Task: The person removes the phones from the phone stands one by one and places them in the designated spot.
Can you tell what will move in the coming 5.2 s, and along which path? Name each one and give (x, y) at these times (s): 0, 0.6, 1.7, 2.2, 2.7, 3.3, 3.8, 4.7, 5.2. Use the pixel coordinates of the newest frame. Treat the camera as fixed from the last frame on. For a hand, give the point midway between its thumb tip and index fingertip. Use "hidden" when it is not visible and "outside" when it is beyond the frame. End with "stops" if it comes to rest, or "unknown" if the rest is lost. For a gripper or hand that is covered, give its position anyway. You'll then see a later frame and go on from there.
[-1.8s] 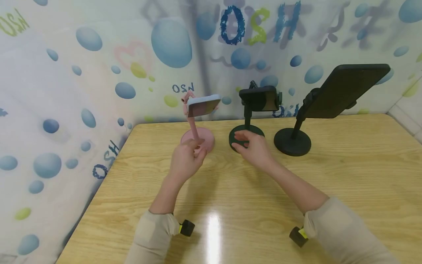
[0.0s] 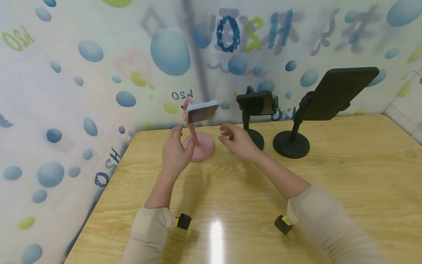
phone in light blue case: (202, 111) (202, 111) (202, 111) (203, 114) (203, 116) (207, 123) (207, 129) (215, 136) (228, 142)
pink phone stand: (193, 134) (193, 134) (194, 134) (194, 135) (194, 135) (195, 136) (197, 139) (208, 148) (218, 154)
left hand: (184, 132) (182, 124) (183, 116) (185, 117) (184, 119) (187, 124) (187, 127) (195, 136) (206, 141)
right hand: (216, 131) (215, 118) (208, 112) (209, 116) (209, 115) (211, 119) (213, 122) (224, 133) (237, 139)

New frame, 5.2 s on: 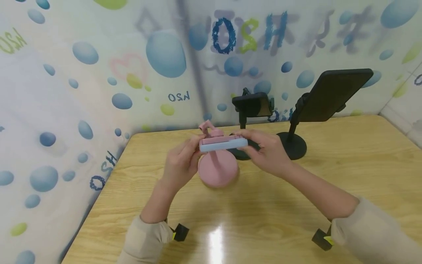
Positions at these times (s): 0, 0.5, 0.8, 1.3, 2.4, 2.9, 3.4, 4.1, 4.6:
phone in light blue case: (224, 144) (244, 151) (253, 155) (269, 164) (277, 165) stops
pink phone stand: (214, 156) (229, 162) (235, 167) (243, 171) (245, 173) (243, 172) (243, 172) stops
left hand: (202, 144) (218, 151) (226, 154) (238, 160) (245, 162) (244, 162) (243, 162) (246, 146) (254, 154)
right hand: (233, 142) (252, 146) (260, 150) (271, 157) (276, 159) (273, 155) (273, 156) (272, 162) (257, 161)

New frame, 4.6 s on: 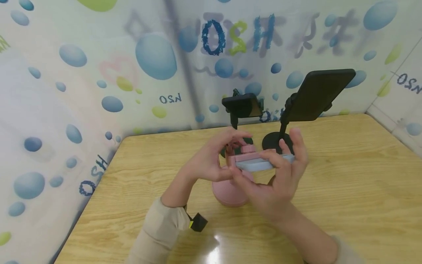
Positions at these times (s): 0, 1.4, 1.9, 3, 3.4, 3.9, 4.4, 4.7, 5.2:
phone in light blue case: (264, 163) (261, 165) (261, 165) (257, 173) (256, 173) stops
right hand: (245, 161) (249, 159) (250, 158) (246, 171) (245, 171) (246, 172) (243, 173) (243, 174) (241, 178)

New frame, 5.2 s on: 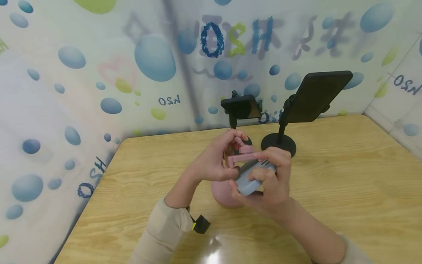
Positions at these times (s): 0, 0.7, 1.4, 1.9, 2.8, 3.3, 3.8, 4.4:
phone in light blue case: (255, 177) (255, 180) (257, 182) (257, 183) (263, 184) (270, 183) (279, 183) (296, 185)
pink phone stand: (229, 174) (229, 175) (229, 175) (230, 175) (225, 174) (213, 170) (200, 159) (188, 146)
left hand: (240, 155) (243, 148) (241, 147) (241, 153) (234, 151) (216, 145) (197, 135) (182, 121)
right hand: (241, 179) (241, 181) (244, 181) (245, 182) (252, 185) (261, 181) (271, 168) (285, 168)

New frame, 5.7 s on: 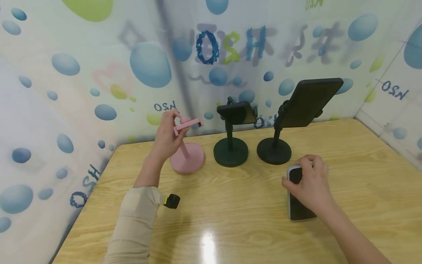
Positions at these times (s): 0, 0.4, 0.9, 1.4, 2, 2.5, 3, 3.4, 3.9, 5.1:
left hand: (181, 120) (182, 120) (182, 119) (182, 119) (182, 120) (181, 120) (180, 120) (180, 121) (180, 120) (172, 134)
right hand: (287, 174) (288, 174) (285, 172) (282, 170) (280, 170) (279, 174) (278, 175) (278, 176) (277, 177) (271, 159)

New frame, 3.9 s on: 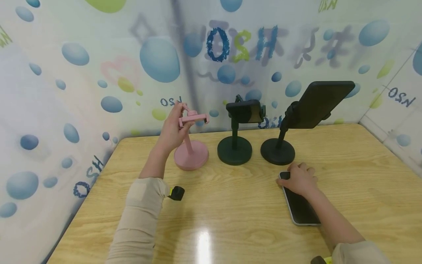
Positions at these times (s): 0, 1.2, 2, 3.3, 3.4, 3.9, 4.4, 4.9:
left hand: (188, 116) (179, 129) (224, 119) (233, 115) (233, 115) (233, 117) stops
right hand: (280, 177) (275, 159) (262, 118) (258, 114) (259, 114) (259, 115) stops

